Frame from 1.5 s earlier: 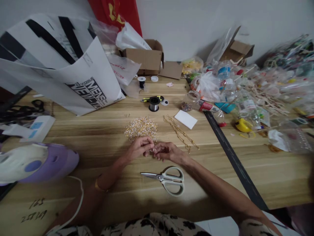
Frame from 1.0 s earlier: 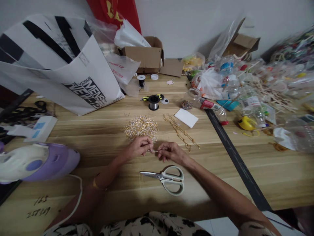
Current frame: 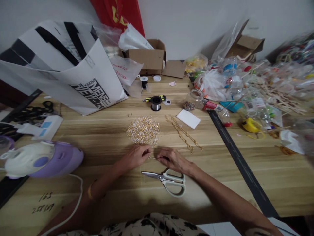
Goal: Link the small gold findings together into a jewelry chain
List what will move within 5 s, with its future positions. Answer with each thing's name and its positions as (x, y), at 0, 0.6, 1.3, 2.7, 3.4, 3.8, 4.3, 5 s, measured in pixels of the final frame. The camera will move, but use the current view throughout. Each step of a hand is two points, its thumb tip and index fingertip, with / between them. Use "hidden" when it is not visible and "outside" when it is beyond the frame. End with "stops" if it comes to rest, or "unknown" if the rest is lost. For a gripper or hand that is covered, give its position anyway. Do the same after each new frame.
left hand: (149, 154)/(149, 157) (139, 151)/(138, 153) (141, 157)/(141, 160) (140, 159)/(139, 162) (138, 158)/(137, 162) (137, 158)/(135, 162) (153, 160)/(160, 154) (153, 160)/(154, 162)

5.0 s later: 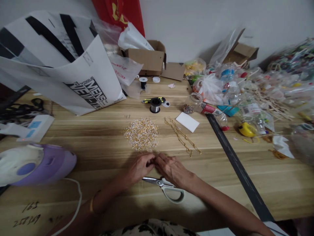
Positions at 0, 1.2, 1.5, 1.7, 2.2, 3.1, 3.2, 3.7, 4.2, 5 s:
right hand: (157, 166)/(157, 165) (155, 119)/(156, 119) (156, 119)/(155, 120) (157, 120)/(156, 121) (161, 125)/(160, 124) (166, 149)/(161, 145) (166, 149)/(161, 146) (161, 155)/(164, 155) (159, 159)/(160, 159) (161, 160)/(160, 160)

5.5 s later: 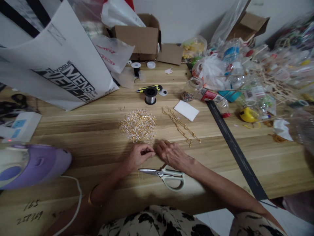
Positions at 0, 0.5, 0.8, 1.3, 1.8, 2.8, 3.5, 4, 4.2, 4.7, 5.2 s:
left hand: (155, 154)/(154, 155) (153, 152)/(153, 155) (154, 152)/(153, 155) (154, 152)/(153, 152) (156, 151)/(153, 146) (154, 154)/(153, 154) stops
right hand: (161, 151)/(160, 152) (161, 151)/(160, 151) (159, 155)/(157, 149) (156, 153)/(155, 153) (153, 154)/(154, 156) (156, 154)/(156, 155) (158, 153)/(158, 153) (158, 155)/(159, 156) stops

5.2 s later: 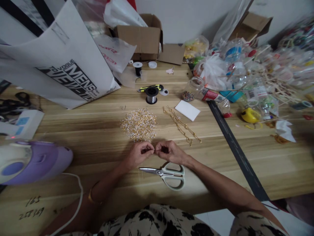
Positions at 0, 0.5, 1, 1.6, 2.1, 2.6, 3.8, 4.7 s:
right hand: (158, 154)/(158, 155) (157, 153)/(158, 155) (156, 152)/(157, 154) (157, 151)/(158, 153) (157, 151)/(158, 152) (158, 150)/(158, 152) (155, 151)/(153, 152) (154, 148)/(155, 151)

